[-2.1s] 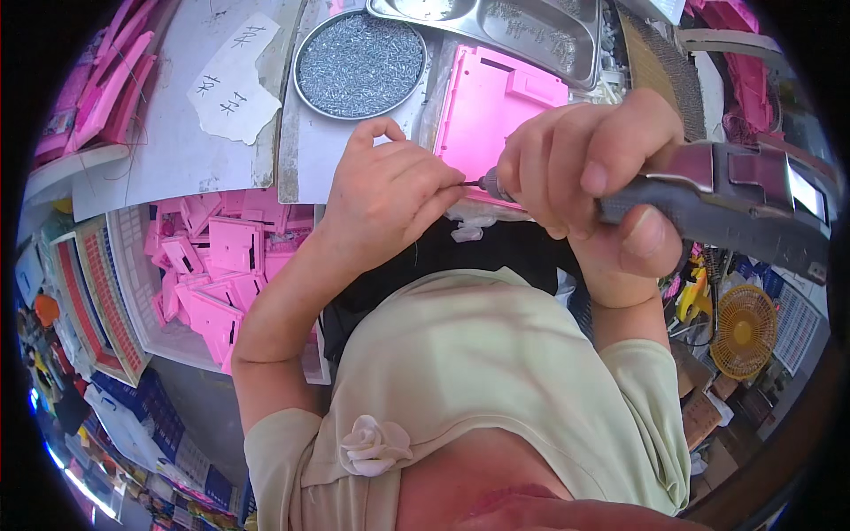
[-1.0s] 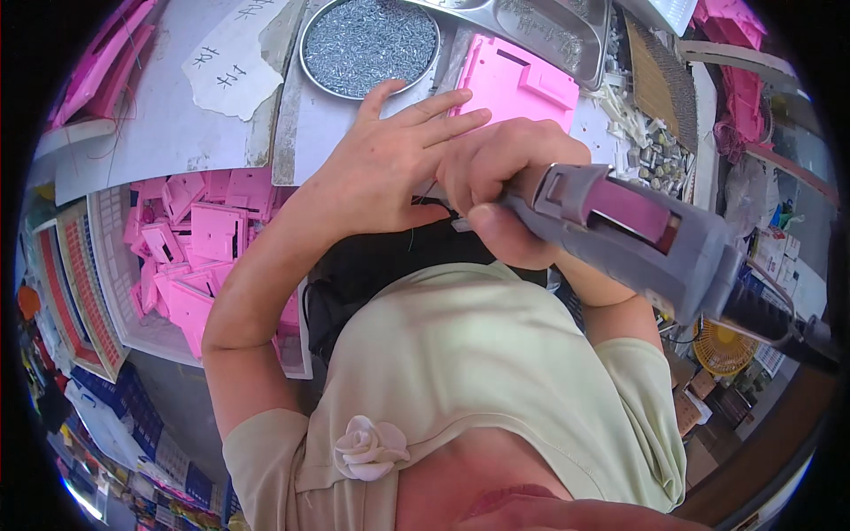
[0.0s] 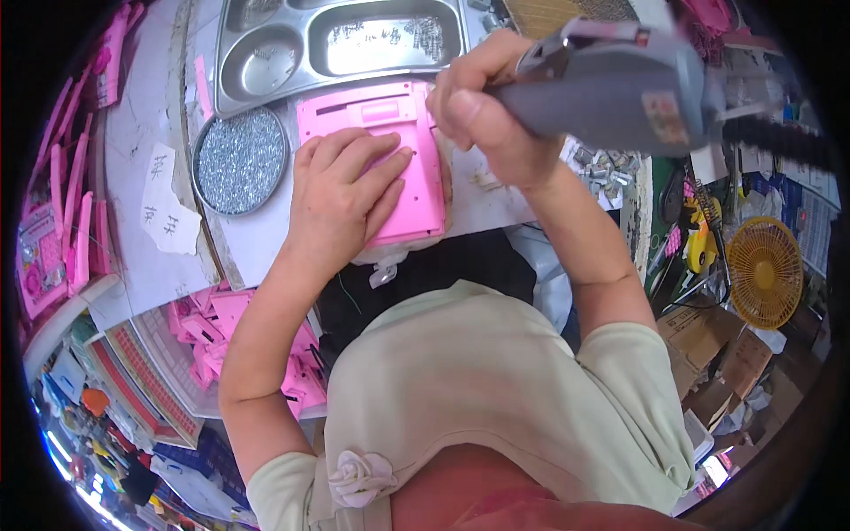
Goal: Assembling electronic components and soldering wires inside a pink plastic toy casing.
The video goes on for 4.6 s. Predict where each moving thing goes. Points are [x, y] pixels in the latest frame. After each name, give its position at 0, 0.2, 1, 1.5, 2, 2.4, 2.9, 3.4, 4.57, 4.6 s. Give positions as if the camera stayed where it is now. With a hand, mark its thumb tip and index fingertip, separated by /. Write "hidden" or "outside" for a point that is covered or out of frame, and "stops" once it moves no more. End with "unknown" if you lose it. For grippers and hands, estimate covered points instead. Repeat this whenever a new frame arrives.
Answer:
grey electric screwdriver: [604, 97] [648, 130] [645, 214] [666, 227] [711, 147] outside hidden hidden hidden hidden
closed pink toy casing: [385, 162] [376, 168] [373, 189] [371, 189] [389, 180] [200, 346] hidden hidden hidden hidden
left hand: [392, 181]/[406, 152] [392, 178]/[406, 151] [394, 175]/[405, 152] [393, 179]/[406, 153] [379, 128]/[362, 88] [210, 361]/[216, 358] unknown
right hand: [441, 101]/[460, 103] [519, 118]/[499, 98] [499, 215]/[489, 174] [529, 211]/[509, 169] [601, 135]/[565, 84] [565, 9]/outside [579, 1]/outside [541, 93]/[554, 19] [422, 125]/[448, 132] [428, 123]/[459, 124]

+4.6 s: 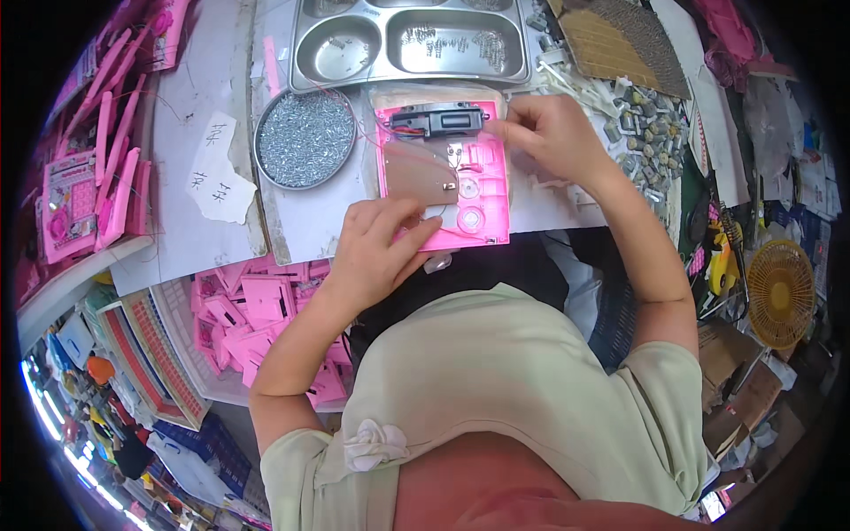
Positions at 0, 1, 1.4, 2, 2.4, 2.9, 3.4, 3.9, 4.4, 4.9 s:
open pink toy casing with circuit board: [445, 175] [441, 158] stops
left hand: [421, 253]/[436, 222] [430, 235]/[443, 217] [436, 237]/[444, 222] [439, 234]/[443, 221] [440, 232]/[443, 220] [464, 270]/[473, 254] [428, 278]/[423, 270] [409, 246]/[402, 235] [416, 254]/[412, 243] [415, 249]/[409, 240]
right hand: [491, 128]/[517, 132] [493, 161]/[476, 145] [495, 165]/[479, 147] [462, 149]/[473, 143] [466, 151]/[472, 147] [474, 230]/[459, 203] [424, 251]/[415, 229] [533, 130]/[530, 118] outside unknown

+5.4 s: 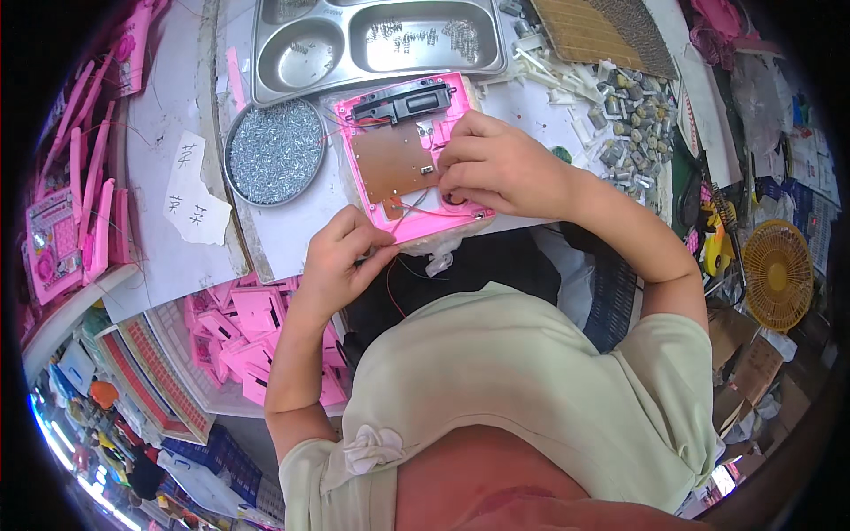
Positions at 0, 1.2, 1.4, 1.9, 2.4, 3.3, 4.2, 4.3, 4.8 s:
white plastic latch: hidden [598, 116] [593, 142] [484, 51] [424, 27] [437, 4] [424, 16] [411, 12] [441, 29]
left hand: [394, 252]/[386, 241] [387, 45]/[376, 36] [393, 39]/[385, 33] [373, 33]/[364, 26] [388, 36]/[386, 19] [398, 30]/[387, 56] [376, 31]/[370, 25] [387, 33]/[382, 31] [372, 57]/[374, 48]
right hand: [458, 202]/[450, 188] [585, 127]/[590, 117] [585, 153]/[589, 141] [480, 66]/[479, 58] [423, 9]/[419, 28] [437, 27]/[443, 16] [419, 44]/[435, 35] [408, 27]/[427, 35] [432, 46]/[430, 28]

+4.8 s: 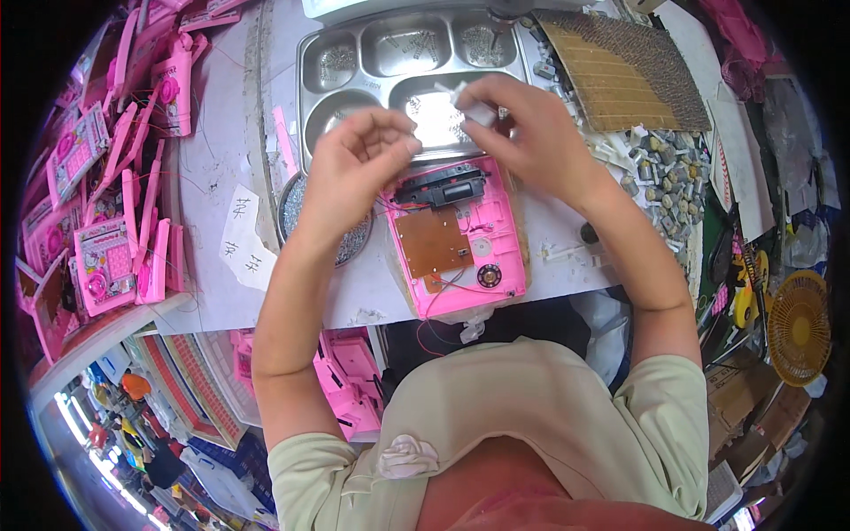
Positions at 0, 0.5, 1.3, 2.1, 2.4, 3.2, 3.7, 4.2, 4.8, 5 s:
white plastic latch: [475, 110] [486, 254] [597, 288] [491, 246] stops
small grey motor with white cam: hidden hidden hidden hidden hidden [638, 214] [574, 253] [609, 229] [587, 194] [578, 179]
brown cardboard sheet with tiny parts: [624, 73] [624, 73] [624, 73] [624, 73] [624, 73] [624, 73] [624, 73] [630, 79] [603, 84] [606, 82]
small metal coil spring: hidden [458, 248] [561, 288] [463, 237] [463, 238] hidden hidden hidden hidden hidden
left hand: [411, 140]/[414, 128] [444, 246]/[461, 242] [494, 243]/[491, 230] [445, 239]/[441, 236] [450, 238]/[445, 236] [452, 247]/[453, 237] [569, 258]/[565, 249] [575, 90]/[542, 59] [498, 84]/[479, 63] [498, 88]/[481, 72]
right hand: [468, 130]/[465, 108] [509, 278]/[495, 263] [596, 312]/[592, 272] [519, 253]/[509, 235] [508, 253]/[501, 234] [632, 246]/[633, 226] [581, 275]/[588, 243] [621, 241]/[618, 207] [602, 206]/[604, 192] [592, 187]/[599, 181]

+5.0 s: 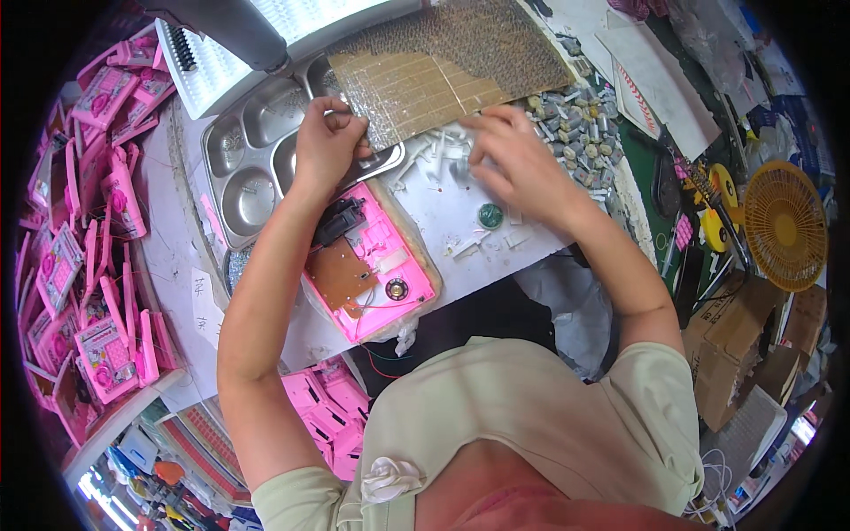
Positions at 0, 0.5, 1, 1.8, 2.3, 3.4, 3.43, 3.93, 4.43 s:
small grey motor with white cam: [461, 169] [500, 178] [516, 200] [532, 185] hidden [483, 277] [484, 278] [522, 207] [499, 209]
brown cardboard sheet with tiny parts: [449, 66] [432, 114] stops
left hand: [364, 117]/[348, 107] [407, 141]/[395, 122] [470, 72]/[465, 63] [406, 150]/[420, 143] [390, 210]/[398, 198] [475, 299]/[476, 289] [476, 301]/[477, 292] [419, 297]/[421, 289] [419, 294]/[419, 280]
right hand: [478, 171]/[482, 162] [518, 183]/[520, 177] [534, 201]/[536, 200] [535, 192]/[539, 185] [568, 223]/[569, 214] [494, 287]/[491, 274] [496, 291]/[493, 277] [533, 221]/[519, 190] [507, 219]/[489, 193]

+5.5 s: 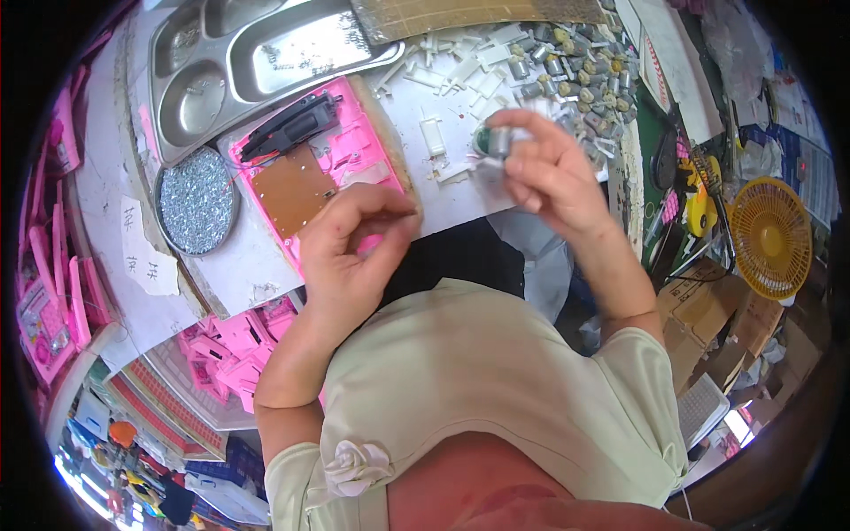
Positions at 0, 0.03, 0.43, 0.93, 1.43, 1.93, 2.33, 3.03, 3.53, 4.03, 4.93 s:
open pink toy casing with circuit board: [319, 170] [319, 170] [319, 170] [319, 170] [319, 170] [319, 170] [319, 170] [325, 177] [326, 183] [325, 192] [320, 186]
small grey motor with white cam: [497, 142] [487, 149] [428, 192] [434, 211] [408, 233] [380, 228] [388, 211] [358, 141] [361, 140] hidden hidden
left hand: [406, 223]/[400, 203] [409, 223]/[402, 201] [413, 221]/[394, 199] [408, 234]/[394, 213] [377, 243]/[370, 231] [367, 242]/[350, 239] [333, 198]/[323, 190] [348, 219]/[346, 207] [273, 182]/[246, 162] [291, 196]/[280, 192] [262, 215]/[243, 206]
right hand: [508, 162]/[486, 127] [501, 169]/[473, 135] [448, 198]/[406, 172] [432, 237]/[416, 185] [417, 242]/[397, 223] [401, 234]/[385, 228] [415, 218]/[389, 207] [377, 145]/[362, 125] [381, 142]/[366, 125] [311, 159]/[285, 157] [330, 152]/[327, 143]

